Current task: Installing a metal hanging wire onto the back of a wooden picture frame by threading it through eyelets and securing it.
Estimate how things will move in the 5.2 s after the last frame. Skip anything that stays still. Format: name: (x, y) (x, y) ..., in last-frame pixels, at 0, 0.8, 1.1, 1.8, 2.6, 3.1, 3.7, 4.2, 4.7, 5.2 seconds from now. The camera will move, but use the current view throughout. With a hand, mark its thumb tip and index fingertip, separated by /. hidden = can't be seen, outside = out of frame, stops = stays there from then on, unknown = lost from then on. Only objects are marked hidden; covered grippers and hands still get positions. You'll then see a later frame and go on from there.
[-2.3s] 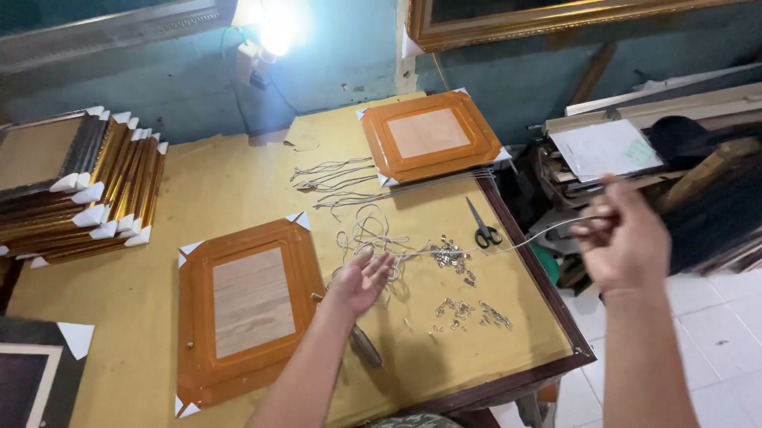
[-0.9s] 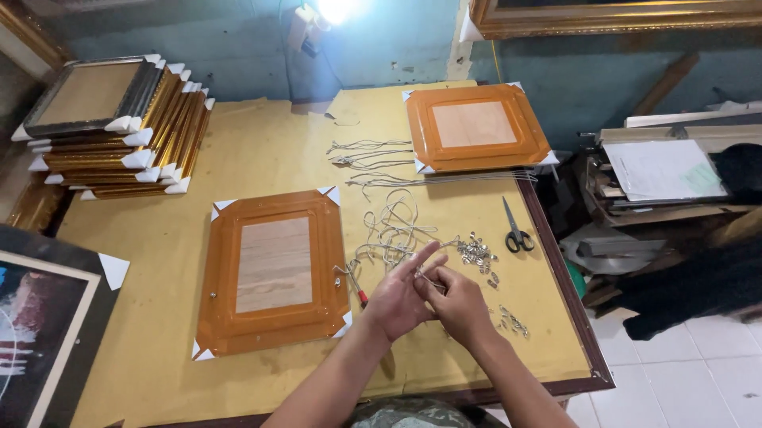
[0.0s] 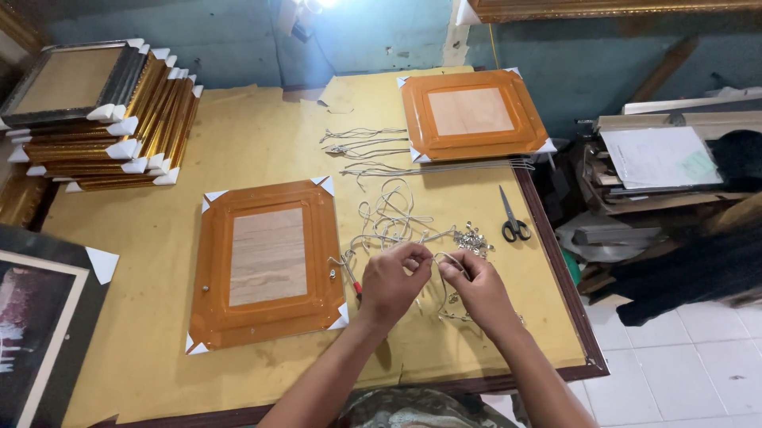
white hanging cord: (441, 258) (440, 264) (438, 265) (437, 263) (437, 262) (430, 259) (425, 270) (431, 271) (416, 275) (356, 244)
left hand: (431, 264)/(430, 258) (434, 270)/(436, 271) (429, 268)/(428, 273) (431, 270)/(430, 269) (403, 255)/(404, 234) (416, 251)/(432, 258) (405, 241)/(415, 237) (389, 238)/(401, 234) (411, 251)/(424, 248) (250, 231)/(249, 226)
right hand: (441, 269)/(439, 267) (444, 265)/(442, 270) (436, 272)/(437, 261) (452, 279)/(449, 273) (474, 257)/(464, 257) (441, 259)/(430, 256) (430, 286)/(425, 292) (444, 294)/(442, 295) (430, 293)/(437, 265) (463, 252)/(460, 267)

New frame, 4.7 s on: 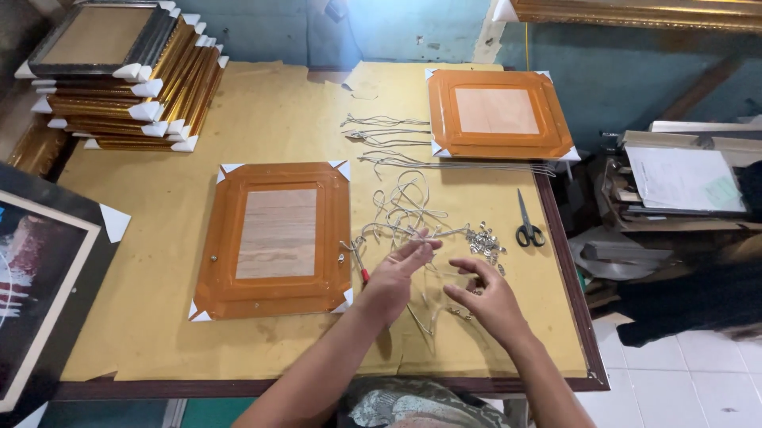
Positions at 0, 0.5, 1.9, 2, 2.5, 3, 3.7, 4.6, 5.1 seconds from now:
white hanging cord: (429, 267) (373, 230) (391, 248) (422, 242) (445, 245) stops
white hanging cord: hidden hidden hidden hidden hidden (489, 151) (529, 212) (435, 205) (435, 205)
white hanging cord: hidden hidden hidden hidden hidden hidden (411, 229) (411, 229) (407, 200)
left hand: (428, 243)/(440, 242) (268, 206)/(266, 201) (273, 231)/(273, 232) (307, 222)/(305, 225) (406, 191)/(393, 161) (469, 164)/(468, 181) (405, 199)/(404, 211) (388, 192)/(382, 172) (399, 182)/(388, 159)
right hand: (442, 287)/(450, 261) (480, 250)/(475, 265) (512, 261)/(512, 272) (539, 257)/(538, 265) (500, 218)/(501, 205) (523, 146)/(513, 142) (672, 228)/(674, 234) (489, 218)/(488, 216) (412, 173)/(413, 178)

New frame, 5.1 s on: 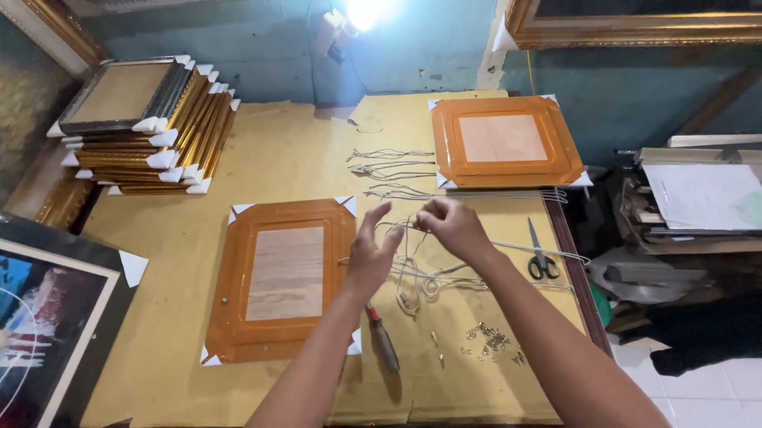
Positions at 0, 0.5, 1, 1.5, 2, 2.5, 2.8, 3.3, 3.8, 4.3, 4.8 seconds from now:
white hanging cord: (412, 244) (437, 197) (485, 242) (368, 284) (316, 284) (289, 304) (260, 304) (263, 301) (278, 311) (302, 305) (341, 305)
left hand: (402, 228)/(391, 203) (382, 175)/(392, 184) (458, 229)/(473, 256) (278, 281)/(286, 291) (228, 299)/(235, 303) (209, 297)/(220, 288) (189, 305)/(198, 276) (193, 332)/(196, 335) (253, 310)/(259, 302) (308, 351)/(312, 336) (386, 355)/(389, 345)
right hand: (416, 216)/(418, 220) (510, 225)/(503, 209) (566, 165)/(553, 174) (468, 271)/(467, 265) (416, 267)/(412, 264) (387, 296)/(392, 279) (307, 308)/(300, 301) (249, 320)/(251, 319) (255, 314)/(258, 315) (308, 347)/(314, 348) (397, 336)/(393, 358)

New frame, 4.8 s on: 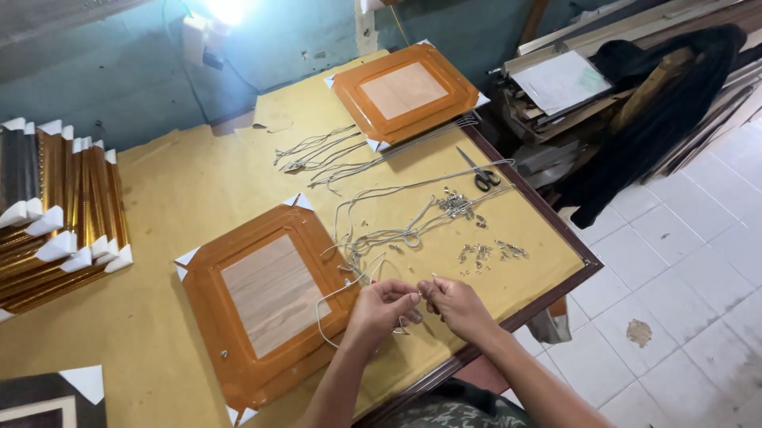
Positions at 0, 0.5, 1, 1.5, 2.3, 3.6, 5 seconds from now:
black-handled scissors: (479, 171) (478, 172) (495, 181) (483, 156) (380, 279) (368, 283) (370, 291)
white hanging cord: (357, 283) (384, 256) (403, 245) (394, 272) (335, 302) stops
left hand: (423, 299)/(418, 291) (418, 217)/(420, 224) (403, 220)/(394, 217) (383, 235)/(386, 235) (320, 267)/(325, 263) (350, 275)/(354, 277) (350, 279)/(352, 280)
right hand: (421, 280)/(426, 301) (495, 176)/(499, 176) (513, 181)/(517, 182) (492, 147)/(486, 162) (369, 314)/(375, 302) (370, 311)/(390, 310) (368, 314)/(387, 317)

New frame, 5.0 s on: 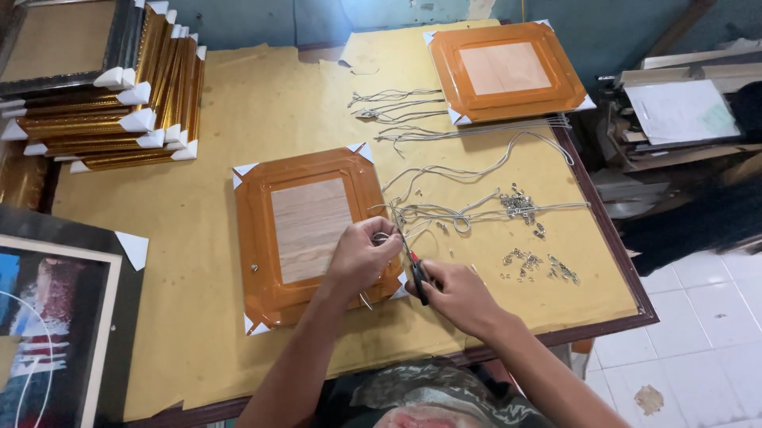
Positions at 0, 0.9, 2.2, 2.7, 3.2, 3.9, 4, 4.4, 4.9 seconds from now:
black-handled scissors: (412, 262) (460, 265) hidden (447, 284) stops
white hanging cord: (379, 262) (384, 262) (353, 277) (355, 268) (341, 267) stops
left hand: (398, 243)/(400, 245) (405, 237)/(409, 231) (331, 251)/(337, 249) (252, 270)/(251, 266) (262, 277)/(255, 278) (257, 279)/(252, 278) stops
right hand: (406, 282)/(422, 292) (454, 283)/(470, 273) (356, 259)/(353, 258) (294, 259)/(290, 244) (257, 262)/(255, 256) (265, 281)/(261, 275) (264, 278)/(260, 273) (267, 277)/(260, 265) (267, 277)/(263, 264)

